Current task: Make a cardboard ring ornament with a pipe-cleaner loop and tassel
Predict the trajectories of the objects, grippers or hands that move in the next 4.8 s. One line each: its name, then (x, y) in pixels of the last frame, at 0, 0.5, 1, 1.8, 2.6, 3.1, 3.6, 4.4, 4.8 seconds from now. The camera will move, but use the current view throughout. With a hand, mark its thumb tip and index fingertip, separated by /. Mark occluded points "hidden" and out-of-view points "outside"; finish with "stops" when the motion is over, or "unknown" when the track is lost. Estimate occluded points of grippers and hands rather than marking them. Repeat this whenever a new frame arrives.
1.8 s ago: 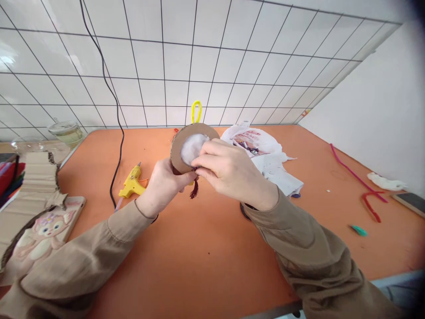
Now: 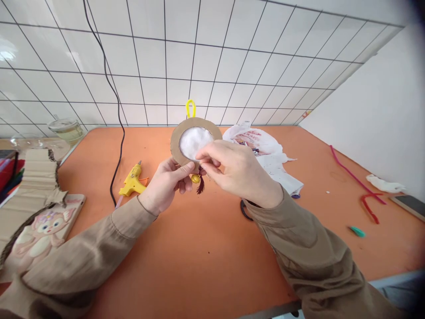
cardboard ring ornament with white center and yellow loop: (195, 143) (193, 145) (190, 145) (185, 140) (197, 129) (215, 116) (219, 112) (200, 125) (188, 143)
dark purple tassel with yellow bell: (199, 182) (197, 182) (196, 185) (193, 179) (202, 166) (209, 152) (212, 154) (203, 166) (187, 187)
left hand: (200, 163)/(194, 170) (204, 169)/(195, 173) (200, 170)/(193, 175) (196, 165)/(182, 174) (182, 147)/(186, 152) (172, 149)/(180, 160) (163, 152)/(163, 153) (187, 149)/(189, 157) (200, 165)/(193, 164)
right hand: (209, 159)/(204, 167) (206, 159)/(194, 165) (205, 158)/(190, 151) (190, 160)/(195, 148) (198, 146)/(204, 141) (210, 137)/(221, 129) (214, 134)/(225, 128) (201, 145)/(206, 139) (189, 162)/(194, 154)

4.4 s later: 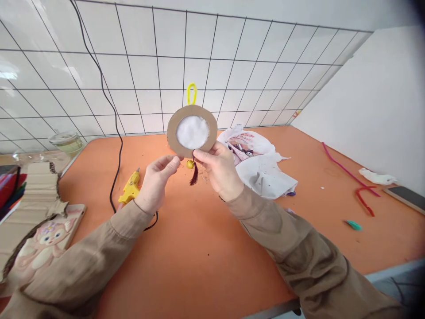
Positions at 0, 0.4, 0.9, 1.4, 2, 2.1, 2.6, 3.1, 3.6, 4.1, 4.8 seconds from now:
cardboard ring ornament with white center and yellow loop: (192, 132) (182, 149) (187, 153) (185, 152) (185, 156) (184, 157) (184, 157) (185, 160) (192, 158) stops
dark purple tassel with yellow bell: (193, 170) (180, 188) (185, 192) (180, 194) (202, 214) stops
left hand: (181, 155)/(184, 162) (193, 169)/(187, 168) (195, 175)/(189, 166) (191, 174)/(187, 171) (189, 205)/(191, 208) (187, 206)/(191, 209) (184, 176)/(183, 177) (189, 163)/(185, 152) (188, 163)/(192, 160) (188, 165)/(190, 164) (191, 170)/(192, 166)
right hand: (193, 150)/(199, 145) (184, 167)/(188, 159) (189, 168)/(189, 164) (192, 161)/(193, 164) (195, 159)/(197, 163) (195, 159)/(196, 164) (194, 158)/(194, 162) (196, 155)/(196, 151) (194, 167)/(199, 142) (195, 168)/(199, 154) (201, 172)/(202, 156)

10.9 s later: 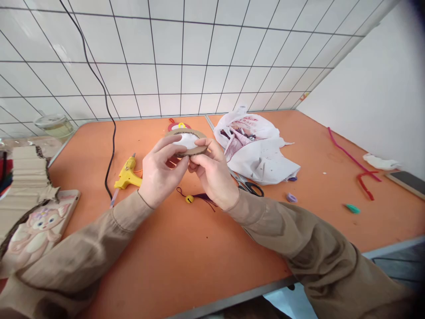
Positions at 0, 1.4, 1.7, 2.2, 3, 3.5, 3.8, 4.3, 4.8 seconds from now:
left hand: (186, 158)/(189, 155) (186, 158)/(179, 155) (187, 160)/(181, 155) (186, 159)/(180, 156) (186, 160)/(180, 158) (180, 150)/(174, 156) (193, 156)/(191, 160) (189, 157)/(190, 160) (189, 158)/(189, 162)
right hand: (192, 157)/(198, 145) (187, 156)/(194, 151) (188, 157)/(194, 151) (188, 158)/(195, 152) (188, 159)/(193, 152) (193, 154)/(200, 145) (192, 155)/(197, 147) (190, 158)/(195, 148) (189, 159)/(194, 149)

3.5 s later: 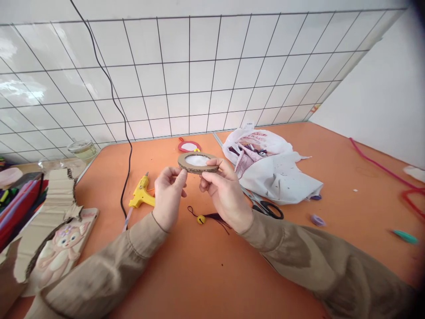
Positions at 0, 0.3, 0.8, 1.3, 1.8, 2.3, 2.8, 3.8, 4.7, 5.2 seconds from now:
cardboard ring ornament with white center and yellow loop: (198, 162) (195, 164) (194, 164) (194, 162) (192, 166) (193, 166) (192, 166) (198, 169) (199, 167) (191, 167)
dark purple tassel with yellow bell: (211, 218) (211, 218) (211, 218) (211, 218) (211, 218) (211, 218) (211, 218) (211, 218) (211, 218) (193, 211)
left hand: (190, 170)/(185, 176) (203, 176)/(202, 180) (200, 177)/(200, 180) (199, 178)/(199, 181) (199, 177)/(200, 179) (197, 179)/(199, 184) (200, 178)/(200, 183) (195, 178)/(202, 181) (195, 175)/(199, 178) (191, 174)/(187, 173)
right hand: (203, 174)/(209, 165) (202, 175)/(207, 167) (201, 178)/(205, 168) (200, 179)/(205, 169) (202, 178)/(204, 169) (200, 179)/(203, 170) (200, 178)/(203, 170) (202, 179)/(197, 171) (201, 167)/(200, 150) (193, 215)/(199, 219)

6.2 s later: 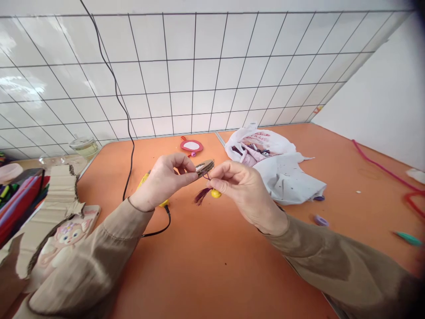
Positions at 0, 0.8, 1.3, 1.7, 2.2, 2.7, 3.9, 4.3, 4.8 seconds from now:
cardboard ring ornament with white center and yellow loop: (202, 167) (200, 184) (202, 198) stops
dark purple tassel with yellow bell: (208, 192) (214, 207) (212, 198) (211, 195) (218, 197) (212, 206) (208, 203) stops
left hand: (201, 174)/(193, 176) (203, 193)/(197, 199) (202, 172)/(204, 175) (220, 189)/(215, 179) (219, 188)/(213, 188) (220, 189)/(215, 193) (221, 184)/(215, 195) (222, 186)/(214, 195) (226, 186)/(211, 195)
right hand: (207, 179)/(211, 180) (213, 188)/(213, 189) (206, 186)/(206, 178) (209, 179)/(206, 170) (210, 178)/(209, 174) (212, 179)/(208, 182) (214, 181)/(212, 186) (215, 181)/(212, 185) (212, 178)/(214, 184)

